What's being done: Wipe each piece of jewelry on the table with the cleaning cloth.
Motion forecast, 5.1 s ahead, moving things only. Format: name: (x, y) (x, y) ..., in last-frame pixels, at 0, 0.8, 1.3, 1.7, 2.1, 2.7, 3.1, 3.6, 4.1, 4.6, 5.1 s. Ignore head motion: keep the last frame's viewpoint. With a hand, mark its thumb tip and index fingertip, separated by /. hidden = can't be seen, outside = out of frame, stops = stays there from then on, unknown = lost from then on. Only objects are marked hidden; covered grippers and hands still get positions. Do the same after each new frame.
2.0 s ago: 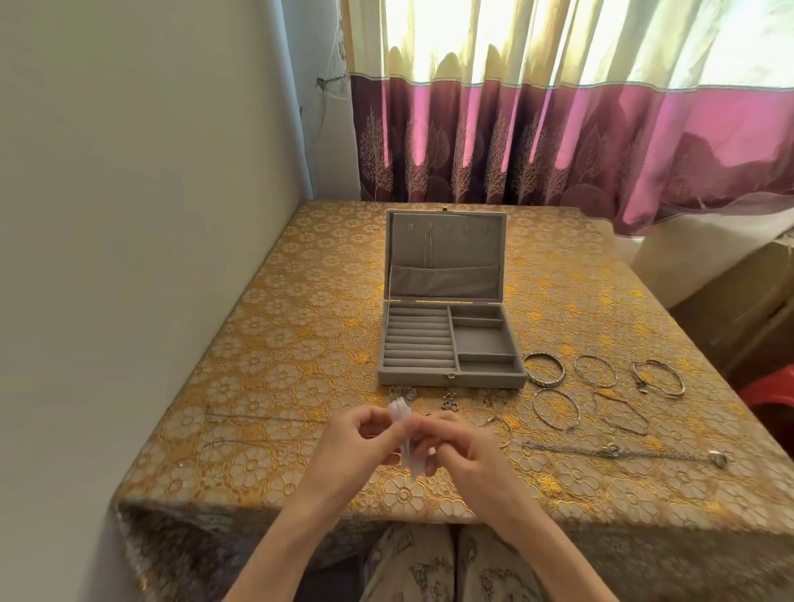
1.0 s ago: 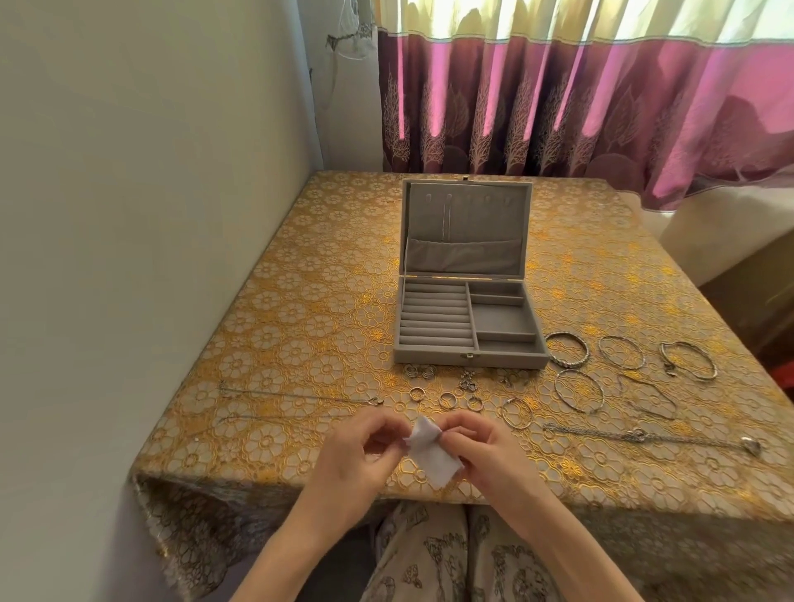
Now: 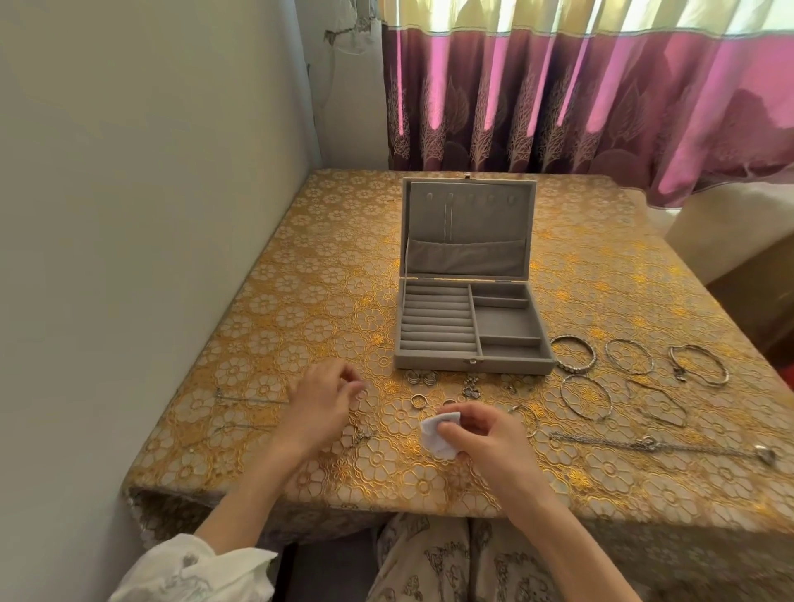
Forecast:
small white cleaning cloth: (438, 434) (503, 403) (484, 442) (483, 439) (488, 439) (489, 425) (478, 443) (477, 453) (481, 437) (471, 431) (477, 430)
thin silver necklace with ring pendant: (288, 402) hidden (516, 477) (492, 439) (490, 440) (493, 448) (498, 450) (497, 455) (502, 459) (494, 449) (502, 450)
left hand: (364, 378)/(365, 387) (488, 391)/(489, 380) (470, 429)/(479, 424) (467, 431)/(467, 415) (465, 432)/(449, 423) (469, 435)/(450, 429) (470, 434)/(450, 430) (467, 438)/(452, 435) (471, 439)/(456, 436) (463, 428)/(454, 418) (471, 435)/(473, 421)
right hand: (436, 426)/(431, 415) (499, 396)/(489, 387) (479, 427)/(464, 424) (473, 430)/(463, 423) (468, 434)/(470, 436) (486, 413)/(474, 412) (471, 427)/(459, 435) (468, 439)/(468, 444) (477, 421)/(474, 429) (473, 430)/(465, 420) (479, 424)/(476, 419)

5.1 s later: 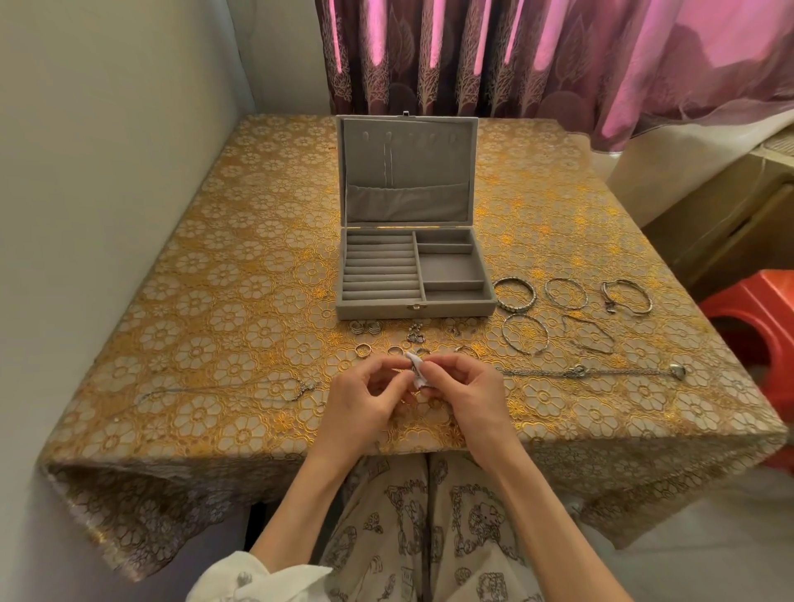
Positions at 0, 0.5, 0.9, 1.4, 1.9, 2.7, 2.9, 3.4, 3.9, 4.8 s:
small white cleaning cloth: (418, 371) (419, 364) (416, 372) (419, 372) (421, 379) (416, 398) (415, 389) (434, 397) (451, 403) (456, 355)
thin silver necklace with ring pendant: (411, 374) (408, 373) (412, 370) (413, 372) (410, 375) (384, 410) (381, 407) (397, 340) (382, 323) (373, 320)
left hand: (413, 377)/(416, 364) (410, 370)/(407, 366) (412, 376)/(415, 372) (410, 377)/(412, 381) (410, 370)/(413, 378) (411, 371)/(413, 380) (406, 358)/(409, 370) (355, 276)/(367, 287) (307, 222)/(321, 232) (367, 234)/(373, 250)
right hand: (420, 365)/(417, 361) (427, 359)/(426, 353) (411, 369)/(404, 366) (412, 369)/(411, 384) (425, 366)/(409, 371) (407, 378)/(402, 389) (404, 374)/(396, 385) (422, 380)/(421, 398) (444, 391)/(446, 408) (451, 341)/(444, 346)

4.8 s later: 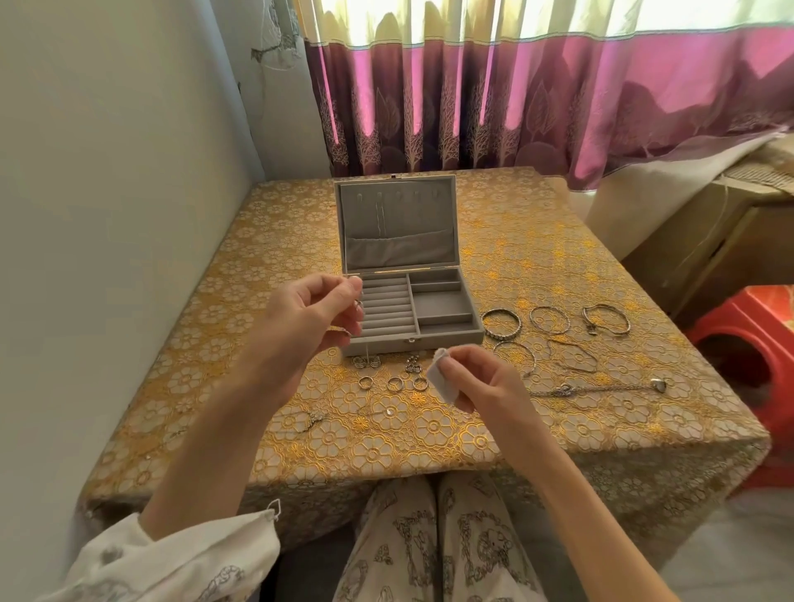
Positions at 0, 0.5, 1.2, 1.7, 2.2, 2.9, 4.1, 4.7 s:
small white cleaning cloth: (442, 377) (428, 333) (423, 319) (401, 342) (457, 397) (478, 407) hidden (432, 166)
thin silver necklace with ring pendant: (367, 350) (389, 350) (402, 341) (395, 322) (375, 347) (305, 283) (406, 237) (408, 190)
left hand: (358, 280)/(365, 292) (394, 291)/(395, 303) (403, 280)/(400, 290) (392, 279)/(395, 289) (265, 280)/(279, 291) (287, 211)/(308, 224) (362, 165)/(372, 179) (403, 195)/(399, 207)
right hand: (437, 365)/(431, 370) (427, 319)/(419, 319) (421, 317)/(401, 301) (399, 338)/(385, 338) (451, 394)/(442, 403) (473, 399)/(467, 413) (431, 251)/(423, 271) (409, 180)/(411, 184)

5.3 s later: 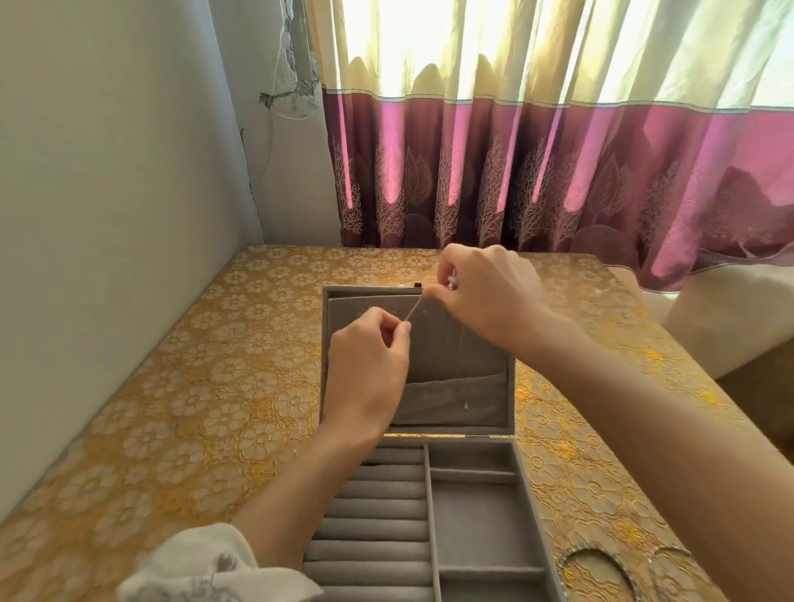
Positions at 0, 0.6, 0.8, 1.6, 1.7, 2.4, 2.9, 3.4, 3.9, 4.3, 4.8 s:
small white cleaning cloth: (453, 282) (466, 331) (470, 346) (467, 313) (473, 331) (481, 365) (481, 371) (492, 403) outside outside outside
thin silver necklace with ring pendant: (414, 308) (421, 319) (433, 328) (423, 317) (425, 321) (420, 333) (422, 334) (421, 344) stops
left hand: (407, 314)/(407, 321) (408, 342)/(410, 327) (411, 352)/(412, 336) (418, 376)/(422, 377) (416, 377)/(422, 374) (426, 386)/(441, 377) (424, 388)/(440, 373) (419, 396)/(437, 372) outside outside outside
right hand: (419, 273)/(437, 270) (431, 311)/(442, 308) (446, 340)/(451, 340) (451, 304)/(448, 307) (457, 320)/(456, 322) (461, 331)/(454, 335) (436, 329)/(430, 336) (465, 355)/(448, 337) outside/(455, 562) outside outside

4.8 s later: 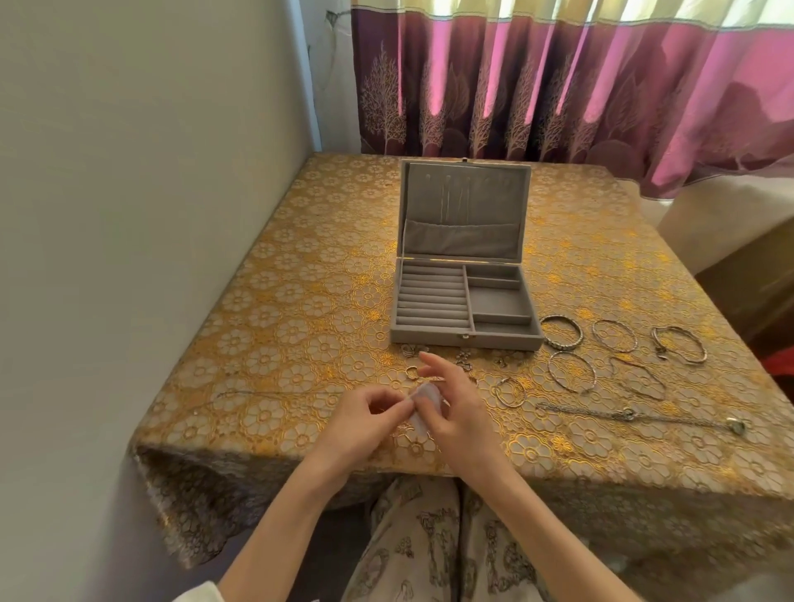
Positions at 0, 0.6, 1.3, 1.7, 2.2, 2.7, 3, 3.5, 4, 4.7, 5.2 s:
small white cleaning cloth: (426, 403) (410, 405) (421, 402) (437, 406) (440, 408) (419, 429) (425, 432) (407, 422) (412, 423) (430, 432) (412, 424)
thin silver necklace with small charm: (279, 397) (279, 397) (361, 392) (398, 411) (395, 413) (404, 415) (412, 418) (399, 416) stops
left hand: (415, 397)/(419, 408) (337, 392)/(334, 383) (371, 376)/(378, 390) (412, 392)/(414, 413) (410, 390)/(414, 416) (406, 397)/(417, 407) (417, 406)/(416, 423) (402, 396)/(417, 416) (408, 410)/(411, 413) (401, 406)/(401, 414) (401, 398)/(400, 405)
right hand: (414, 392)/(415, 350) (406, 400)/(407, 396) (416, 397)/(413, 393) (438, 397)/(432, 381) (445, 400)/(436, 384) (421, 402)/(401, 410) (426, 419)/(413, 408) (400, 409)/(399, 409) (409, 410)/(404, 411) (402, 412)/(411, 439) (407, 413)/(405, 432)

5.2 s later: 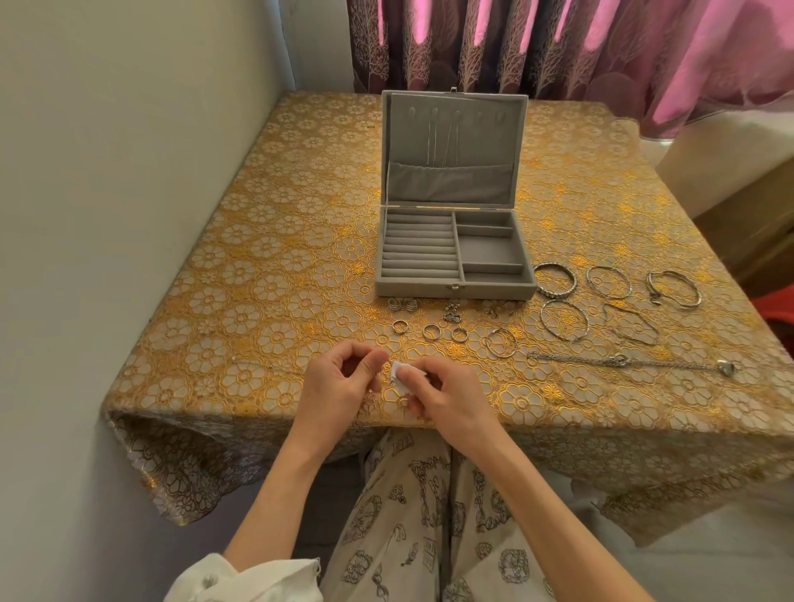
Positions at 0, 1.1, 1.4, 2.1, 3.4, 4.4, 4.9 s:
small white cleaning cloth: (399, 377) (431, 355) (441, 350) (445, 364) (440, 368) (500, 383) (505, 383)
thin silver necklace with small charm: (388, 367) (408, 355) (399, 336) (413, 350) (435, 349) (391, 324) (316, 293)
left hand: (387, 352)/(387, 359) (409, 343)/(416, 354) (389, 325)/(398, 338) (401, 340)/(414, 353) (445, 336)/(436, 352) (316, 271)/(325, 302) (308, 257)/(317, 287)
right hand: (394, 367)/(393, 386) (416, 355)/(404, 368) (431, 350)/(408, 354) (447, 349)/(440, 348) (427, 348)/(420, 355) (474, 373)/(476, 381) (488, 377)/(484, 379)

